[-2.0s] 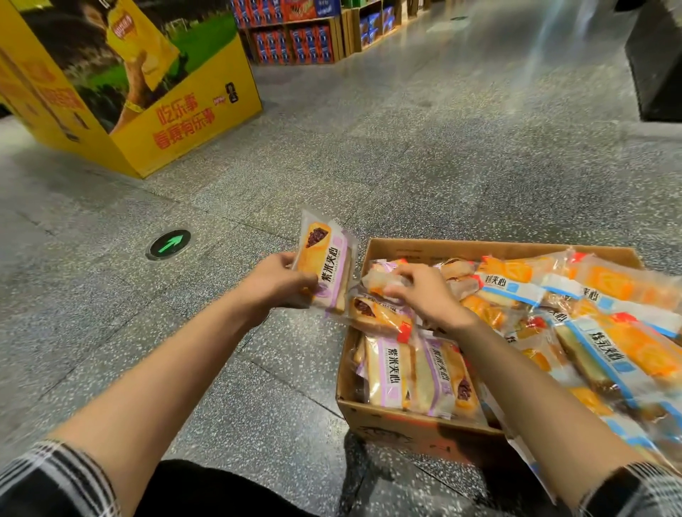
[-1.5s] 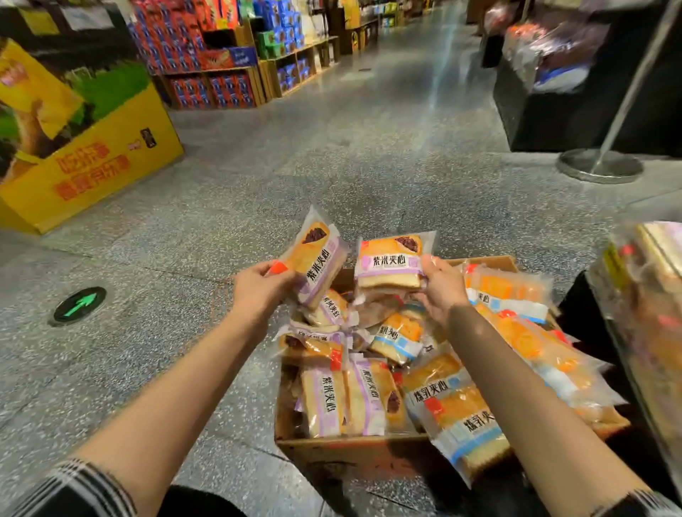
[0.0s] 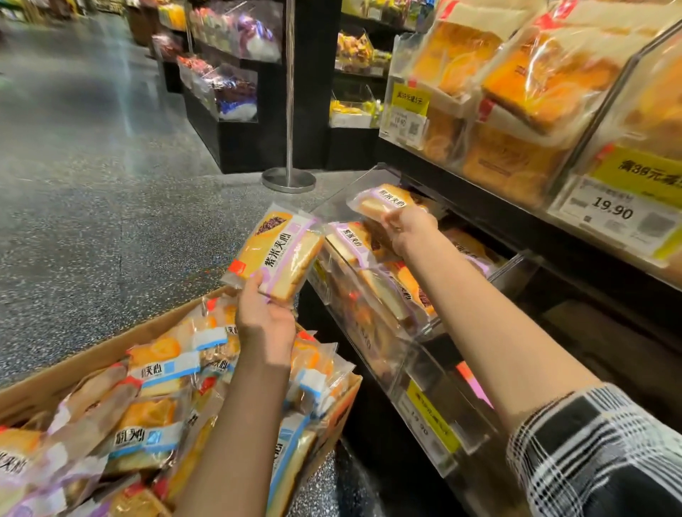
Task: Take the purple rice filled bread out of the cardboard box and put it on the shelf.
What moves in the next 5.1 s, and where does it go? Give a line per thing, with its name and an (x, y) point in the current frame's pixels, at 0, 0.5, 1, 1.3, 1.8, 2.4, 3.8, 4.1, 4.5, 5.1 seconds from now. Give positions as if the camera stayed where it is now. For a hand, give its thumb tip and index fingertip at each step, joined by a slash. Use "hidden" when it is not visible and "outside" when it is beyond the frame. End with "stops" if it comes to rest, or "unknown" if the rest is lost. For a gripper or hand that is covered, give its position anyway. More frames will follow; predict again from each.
purple rice bread packet: (276, 253) (299, 264) (310, 266) (318, 267) (348, 286) (460, 250) stops
purple rice bread packet: (384, 203) (392, 198) (388, 193) (390, 192) (395, 195) stops
left hand: (268, 271)/(271, 263) (283, 273)/(284, 266) (294, 277)/(294, 271) (295, 270)/(294, 266) (327, 261)/(331, 252) (351, 270)/(367, 267) (288, 275)/(298, 267) (193, 293)/(205, 285) (24, 494)/(42, 484) outside
right hand: (384, 216)/(402, 213) (403, 202)/(404, 199) (396, 210)/(394, 198) (406, 213)/(396, 209) (357, 329)/(320, 232) (421, 250)/(413, 220) (353, 242)/(343, 232) (243, 242)/(238, 259) (118, 423)/(121, 408) outside/(123, 498)

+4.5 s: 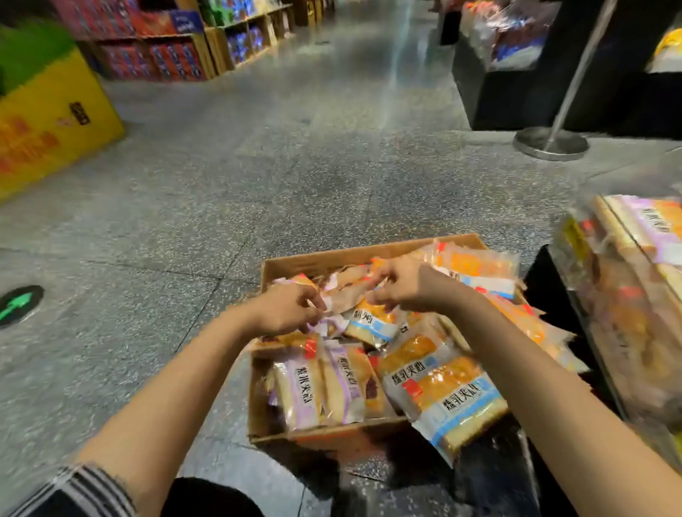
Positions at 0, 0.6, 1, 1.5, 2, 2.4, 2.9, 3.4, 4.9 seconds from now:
purple rice bread packet: (354, 382) (350, 380) (359, 342) (218, 320) (176, 343) (210, 290) (354, 221) (494, 207) (653, 236)
purple rice bread packet: (290, 339) (290, 339) (290, 339) (290, 339) (268, 343) (287, 330) (491, 235) outside outside
left hand: (317, 314)/(325, 314) (283, 366)/(288, 364) (313, 350)/(304, 319) (237, 324)/(209, 292) (206, 342)/(178, 303) (231, 290)/(194, 263) (396, 245)/(335, 197) (502, 219)/(464, 205) (621, 229)/(627, 211)
right hand: (369, 301)/(370, 293) (347, 383)/(350, 352) (362, 345)/(368, 315) (321, 288)/(312, 284) (273, 346)/(279, 305) (298, 328)/(295, 310) (501, 197)/(487, 224) outside (613, 285)/(654, 169)

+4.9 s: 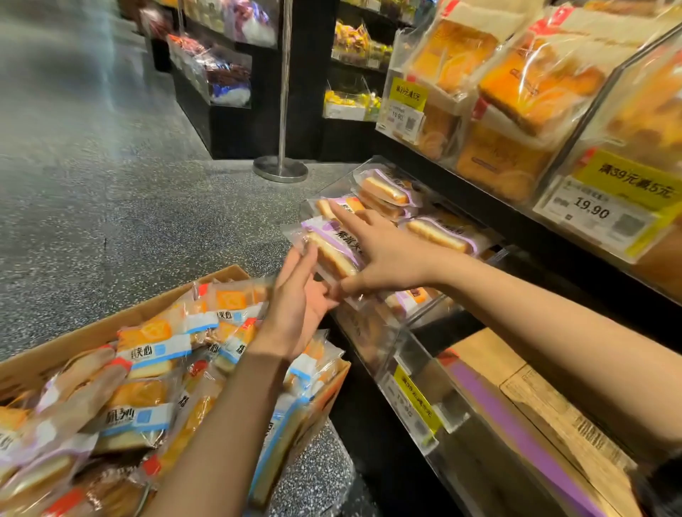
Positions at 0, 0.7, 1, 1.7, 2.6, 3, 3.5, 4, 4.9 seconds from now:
purple rice bread packet: (336, 252) (393, 275) stops
purple rice bread packet: outside outside outside outside outside outside outside outside (100, 349)
purple rice bread packet: hidden hidden hidden hidden outside outside outside outside (175, 357)
left hand: (322, 246)/(325, 229) (305, 261)/(313, 250) (287, 293)/(295, 284) outside outside outside outside outside (137, 321)/(125, 327)
right hand: (331, 291)/(328, 198) (353, 264)/(365, 247) (315, 229)/(308, 221) (117, 436)/(97, 422) outside outside outside outside (214, 383)/(198, 267)

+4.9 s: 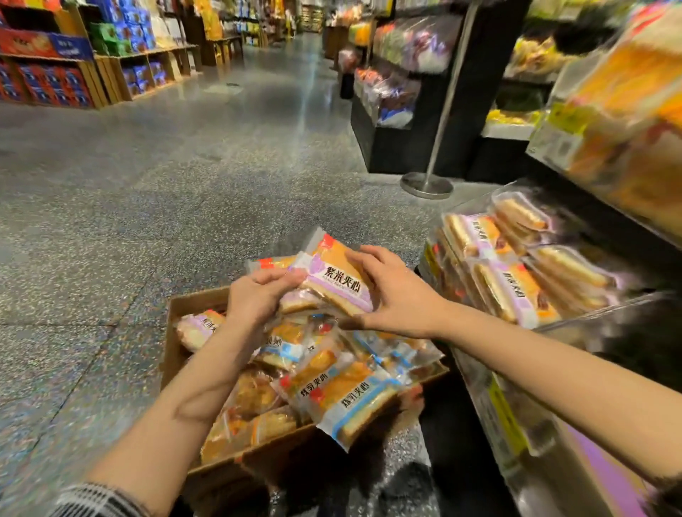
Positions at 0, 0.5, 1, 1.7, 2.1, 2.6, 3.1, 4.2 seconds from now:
purple rice bread packet: (286, 281) (401, 261) (391, 228) (409, 249) (412, 251) (409, 250) (399, 246) (414, 260)
purple rice bread packet: (336, 274) (452, 241) (500, 190) (515, 203) (519, 203) (522, 203) (520, 208) (516, 206)
left hand: (304, 274)/(298, 275) (392, 243)/(404, 246) (388, 246)/(384, 221) (404, 264)/(404, 240) (405, 266)/(405, 243) (402, 266)/(403, 242) (394, 262)/(395, 241) (403, 274)/(403, 242)
right hand: (340, 326)/(346, 247) (447, 278)/(452, 222) (493, 208)/(519, 198) (487, 212)/(491, 177) (506, 204)/(496, 172) (514, 210)/(505, 177) (518, 218)/(510, 187) (492, 226)/(495, 195)

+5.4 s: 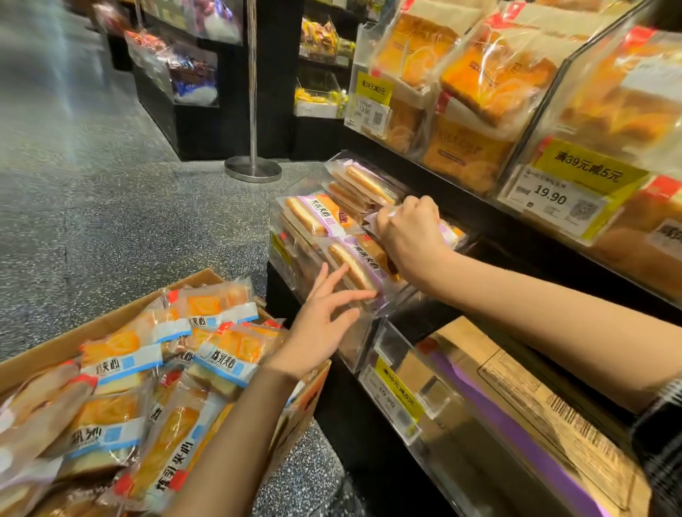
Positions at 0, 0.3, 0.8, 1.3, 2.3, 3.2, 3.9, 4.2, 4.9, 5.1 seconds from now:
purple rice bread packet: (421, 226) (414, 221) (424, 223) (409, 225) (412, 215) (413, 228) (423, 224) (420, 222) (413, 222) (413, 222)
purple rice bread packet: (365, 181) (365, 181) (365, 181) (365, 181) (350, 174) (361, 177) stops
left hand: (356, 307)/(375, 289) (353, 311)/(375, 291) (351, 313)/(375, 292) (348, 318)/(373, 293) (339, 313)/(361, 290) (341, 313)/(363, 291) (343, 315)/(363, 293) (342, 315)/(363, 292) (118, 406)/(137, 379) outside/(15, 431)
right hand: (397, 233)/(391, 207) (390, 222)/(380, 192) (387, 225)/(390, 209) (395, 227)/(398, 223) (358, 184)/(351, 167) (402, 222)/(399, 209) (390, 283)/(395, 218) (394, 275)/(394, 227) (198, 306)/(188, 304) (143, 372)/(125, 355)

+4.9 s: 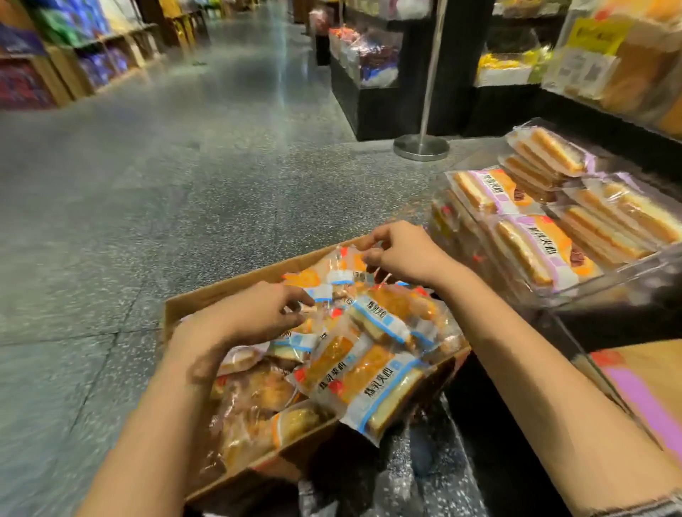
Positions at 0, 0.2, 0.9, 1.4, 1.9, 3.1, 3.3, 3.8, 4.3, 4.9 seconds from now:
purple rice bread packet: (325, 269) (325, 269) (245, 303) (228, 280) (188, 264) (198, 285) (253, 267) (361, 261) (403, 241) (399, 251)
purple rice bread packet: hidden (260, 319) (247, 325) (231, 304) (215, 304) (245, 274) (288, 261) (444, 247) (536, 147) (494, 164)
left hand: (306, 317)/(317, 304) (243, 329)/(253, 313) (180, 334)/(186, 322) (206, 257)/(230, 288) (184, 246)/(184, 249) (198, 263)/(213, 269) (255, 250)/(269, 256) (342, 242)/(364, 245) (380, 235)/(376, 221) (382, 242)/(371, 226)
right hand: (365, 258)/(358, 255) (321, 300)/(312, 284) (266, 319)/(265, 315) (260, 288)/(262, 282) (219, 307)/(229, 284) (265, 291)/(263, 280) (308, 287)/(309, 274) (455, 230)/(452, 233) (520, 160)/(525, 124) (467, 162)/(475, 137)

